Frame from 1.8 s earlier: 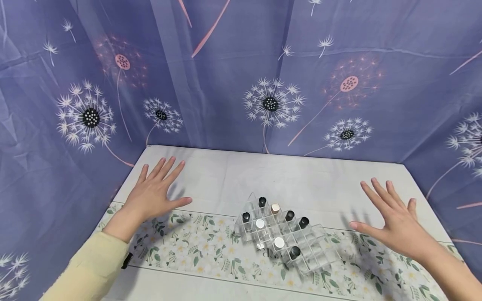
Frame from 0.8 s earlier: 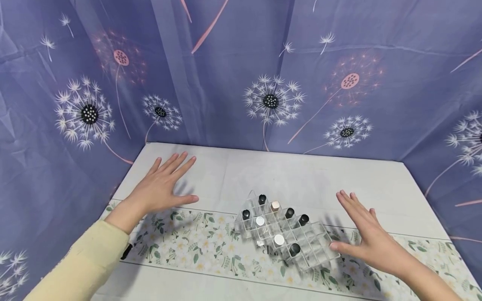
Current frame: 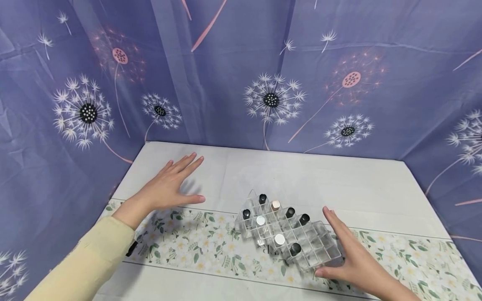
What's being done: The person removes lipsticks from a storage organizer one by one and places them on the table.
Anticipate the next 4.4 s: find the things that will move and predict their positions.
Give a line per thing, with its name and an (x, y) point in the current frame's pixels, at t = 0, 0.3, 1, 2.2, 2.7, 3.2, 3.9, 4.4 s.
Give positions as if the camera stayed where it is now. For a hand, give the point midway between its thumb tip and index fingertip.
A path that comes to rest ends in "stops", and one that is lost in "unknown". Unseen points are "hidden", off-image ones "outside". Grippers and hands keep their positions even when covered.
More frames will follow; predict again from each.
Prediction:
clear plastic lipstick organizer: (287, 234) (287, 234) (287, 234) (286, 234) (286, 234) (284, 231) (274, 228) (266, 227)
right hand: (321, 240) (317, 245) (317, 247) (315, 243) (315, 243) (313, 239) (303, 232) (296, 229)

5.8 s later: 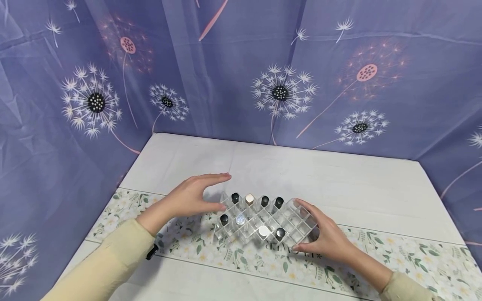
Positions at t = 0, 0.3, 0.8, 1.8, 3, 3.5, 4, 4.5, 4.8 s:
black lipstick with gold band: (235, 199) (235, 199) (235, 199) (235, 198) (236, 197) (234, 192) (233, 184) (233, 175) (233, 170)
left hand: (230, 192) (233, 191) (235, 191) (240, 196) (240, 194) (238, 187) (235, 176) (235, 167) (236, 162)

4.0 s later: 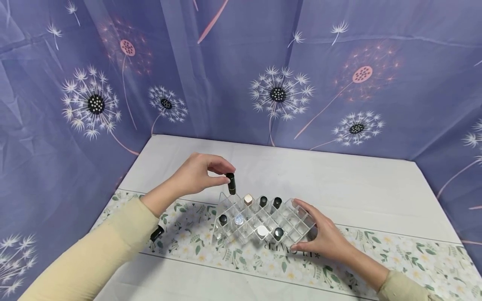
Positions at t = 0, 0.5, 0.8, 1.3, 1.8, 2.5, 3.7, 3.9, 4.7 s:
black lipstick with gold band: (231, 184) (231, 175) (232, 170) (231, 166) (225, 161) (217, 158) (211, 161) stops
left hand: (233, 176) (233, 168) (235, 162) (234, 158) (228, 152) (220, 151) (212, 153) stops

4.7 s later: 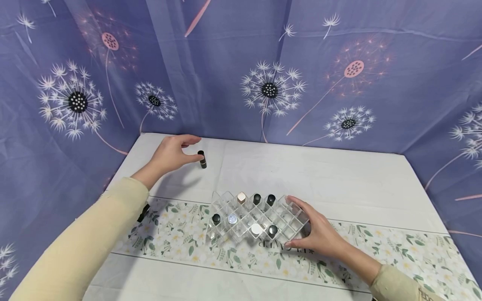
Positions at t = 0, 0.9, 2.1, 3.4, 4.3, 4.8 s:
left hand: (204, 149) (207, 164) (217, 199) (220, 217) (221, 217) (222, 209)

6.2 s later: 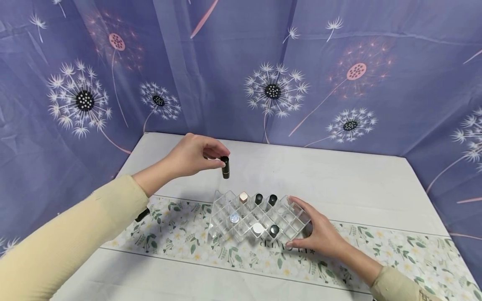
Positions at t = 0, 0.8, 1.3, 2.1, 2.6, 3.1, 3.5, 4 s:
black lipstick with gold band: (225, 167) (223, 153) (224, 154) (225, 160) stops
left hand: (228, 161) (225, 146) (228, 146) (228, 153) stops

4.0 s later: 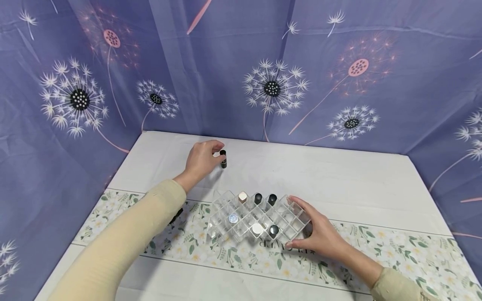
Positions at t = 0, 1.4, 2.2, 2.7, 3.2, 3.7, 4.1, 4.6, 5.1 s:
left hand: (227, 151) (224, 151) (224, 165) (233, 179) (237, 192) (238, 205) (239, 211) (239, 214) (240, 218)

